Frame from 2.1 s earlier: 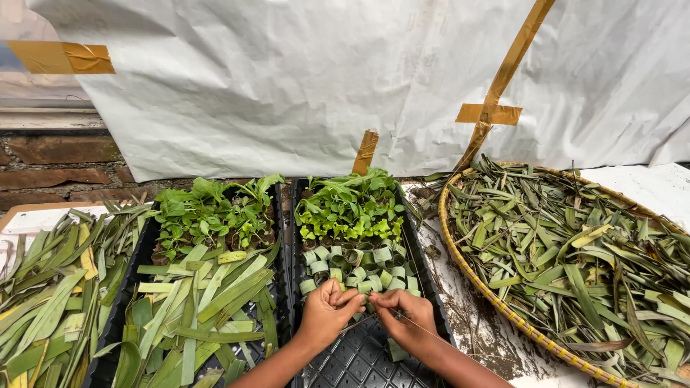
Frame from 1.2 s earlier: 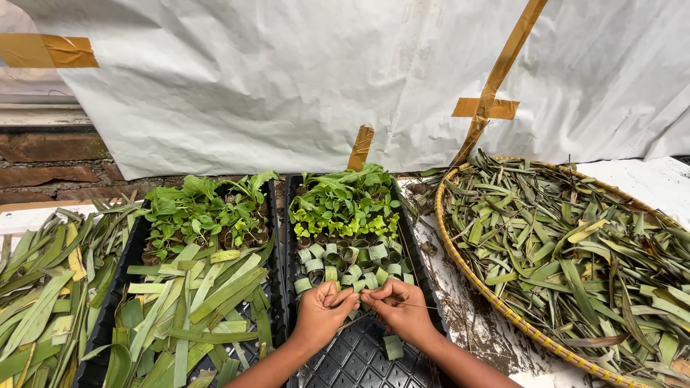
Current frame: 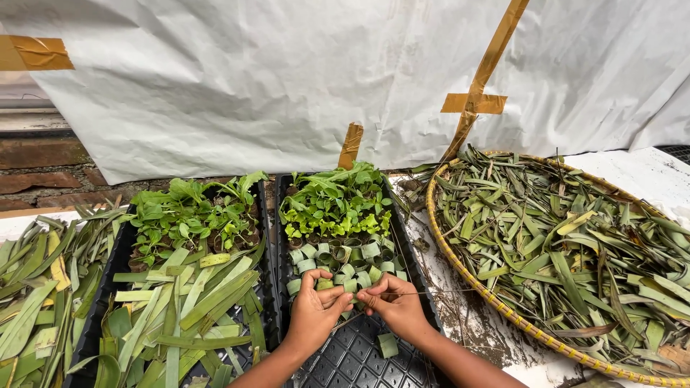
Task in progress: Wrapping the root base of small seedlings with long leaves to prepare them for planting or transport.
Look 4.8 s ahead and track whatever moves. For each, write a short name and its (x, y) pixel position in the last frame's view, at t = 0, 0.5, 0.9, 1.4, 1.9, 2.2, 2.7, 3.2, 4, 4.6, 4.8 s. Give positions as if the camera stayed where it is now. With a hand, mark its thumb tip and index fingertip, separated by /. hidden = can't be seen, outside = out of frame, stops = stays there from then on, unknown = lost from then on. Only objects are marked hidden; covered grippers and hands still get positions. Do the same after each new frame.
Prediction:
thin wooden stick: (415, 293) (407, 315) (405, 320) (418, 330) (407, 310) (409, 315) (409, 317) (409, 316) (417, 300) stops
left hand: (350, 298)/(332, 281) (352, 300)/(335, 277) (350, 298)/(337, 281) (352, 303)/(343, 283) (356, 307)/(350, 287) (350, 300)/(342, 287) (351, 301)/(341, 284) (356, 305)/(344, 277) (352, 299)/(338, 271) (351, 298)/(334, 272) (352, 299)/(338, 279)

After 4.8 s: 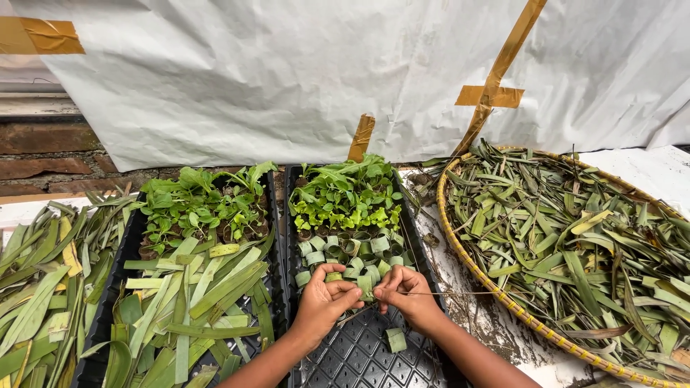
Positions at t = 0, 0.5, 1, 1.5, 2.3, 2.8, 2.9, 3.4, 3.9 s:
thin wooden stick: (427, 293) (427, 295) (426, 293) (433, 296) (428, 297) (429, 299) (428, 300) (427, 298) (425, 276)
left hand: (361, 293)/(347, 272) (361, 298)/(346, 281) (359, 296)/(340, 286) (363, 301)/(345, 276) (364, 298)/(343, 278) (366, 300)/(346, 284) (366, 301)/(344, 288) (358, 292)/(336, 283) (354, 290)/(333, 283)
right hand: (375, 293)/(392, 295) (372, 297)/(389, 298) (373, 295)/(390, 296) (374, 293)/(391, 296) (376, 295)/(391, 296) (374, 295)/(391, 296) (374, 296)/(392, 296) (375, 291)/(385, 283) (384, 284)/(385, 270)

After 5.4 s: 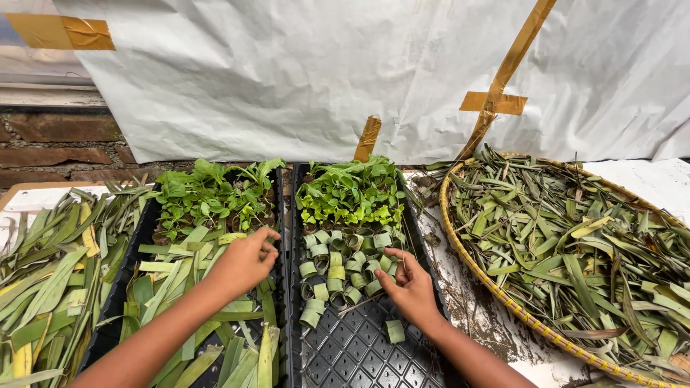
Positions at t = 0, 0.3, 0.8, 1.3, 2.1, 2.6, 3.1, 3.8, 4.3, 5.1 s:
thin wooden stick: (397, 264) (396, 251) (394, 259) (384, 258) (379, 263) (382, 271) hidden hidden hidden hidden
pale green leaf strip: hidden hidden (237, 251) (253, 222) (366, 275) (372, 279) (377, 283) (381, 285) (361, 279) (360, 274)
left hand: (274, 256)/(280, 240) (226, 282)/(236, 256) (237, 246)/(222, 264) (249, 246)/(240, 211) (349, 284)/(360, 268) (365, 290)/(366, 275) (365, 294)/(364, 274) (368, 295)/(363, 289) (362, 285)/(349, 264) (365, 286)/(349, 266)
right hand: (379, 275)/(385, 252) (381, 275)/(380, 266) (382, 274)/(378, 269) (373, 280)/(369, 277) (383, 275)/(376, 255) (382, 279)/(376, 267) (375, 286)/(373, 292) (372, 290)/(386, 296) (376, 287)/(373, 274) (376, 283)/(369, 287)

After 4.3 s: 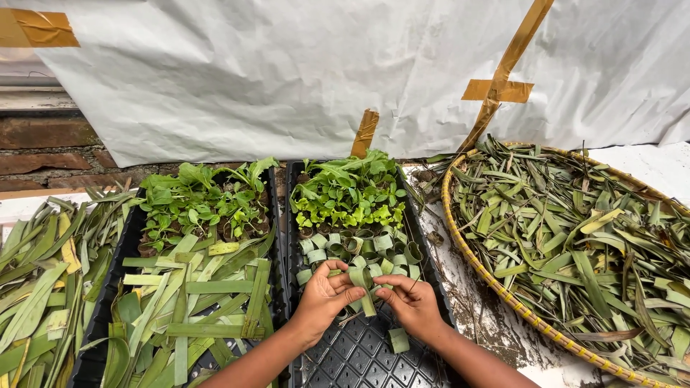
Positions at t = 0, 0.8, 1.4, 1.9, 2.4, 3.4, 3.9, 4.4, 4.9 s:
pale green leaf strip: (361, 287) (361, 282) (362, 283) (368, 279) (367, 277) (365, 267) stops
left hand: (362, 292)/(348, 270) (366, 294)/(348, 272) (362, 290)/(352, 271) (369, 295)/(353, 268) (366, 286)/(350, 262) (364, 279)/(356, 252) (366, 283)/(363, 259) (376, 291)/(370, 264) (362, 283)/(360, 257)
right hand: (378, 294)/(374, 280) (378, 289)/(370, 293) (374, 294)/(376, 288) (376, 289)/(376, 291) (369, 289)/(371, 291) (376, 265)/(375, 274) (378, 270)/(385, 274) (381, 271)/(380, 272) (376, 265)/(382, 273)

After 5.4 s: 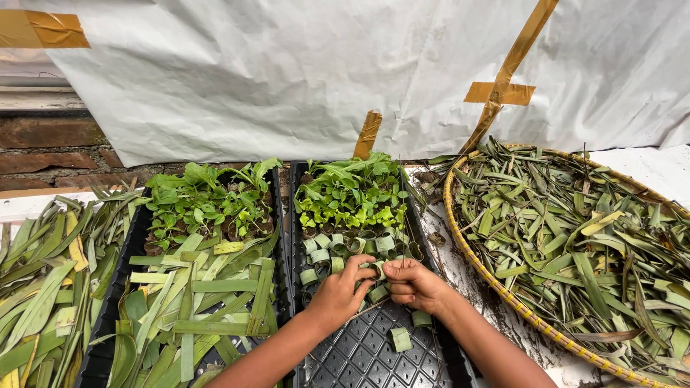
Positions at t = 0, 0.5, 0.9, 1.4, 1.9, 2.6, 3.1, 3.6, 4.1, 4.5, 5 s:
pale green leaf strip: (376, 271) (378, 271) (377, 277) (373, 269) (365, 268) (369, 275) (372, 275) (371, 271) (361, 264) stops
left hand: (371, 285)/(373, 259) (374, 287)/(377, 263) (389, 303)/(374, 262) (370, 283)/(362, 256) (369, 276)/(352, 258) (372, 289)/(361, 262) (370, 286)/(370, 258) (367, 279)/(356, 255) (360, 269)/(345, 256) (361, 272)/(349, 258) (362, 275)/(349, 260)
right hand: (384, 269)/(392, 276) (384, 268)/(385, 274) (380, 273)/(388, 280) (383, 258)/(378, 266) (381, 270)/(372, 253) (376, 275)/(369, 264) (378, 278)/(372, 273) (377, 273)/(372, 264) (382, 263)/(369, 260) (374, 276)/(368, 262) (375, 281)/(377, 278)

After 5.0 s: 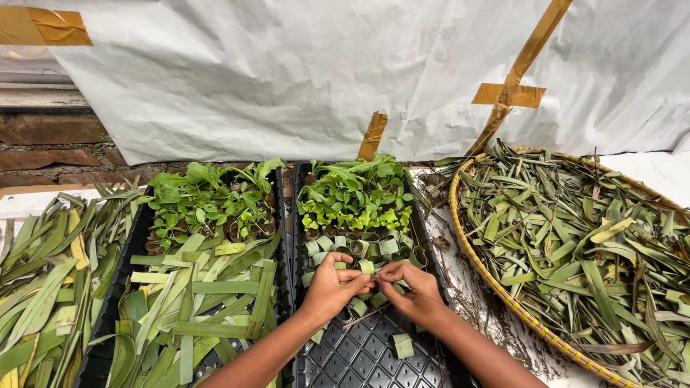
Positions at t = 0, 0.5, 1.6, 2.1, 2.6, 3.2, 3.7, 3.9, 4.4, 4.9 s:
thin wooden stick: hidden hidden hidden (420, 298) (433, 273) (438, 266) stops
right hand: (379, 286)/(382, 283) (378, 289)/(382, 287) (380, 286)/(383, 287) (380, 282)/(384, 279) (386, 276)/(392, 276) (386, 275)/(392, 272) (386, 276)/(392, 275) (386, 275)/(391, 275) (384, 279)/(391, 279) (389, 273)/(396, 271)

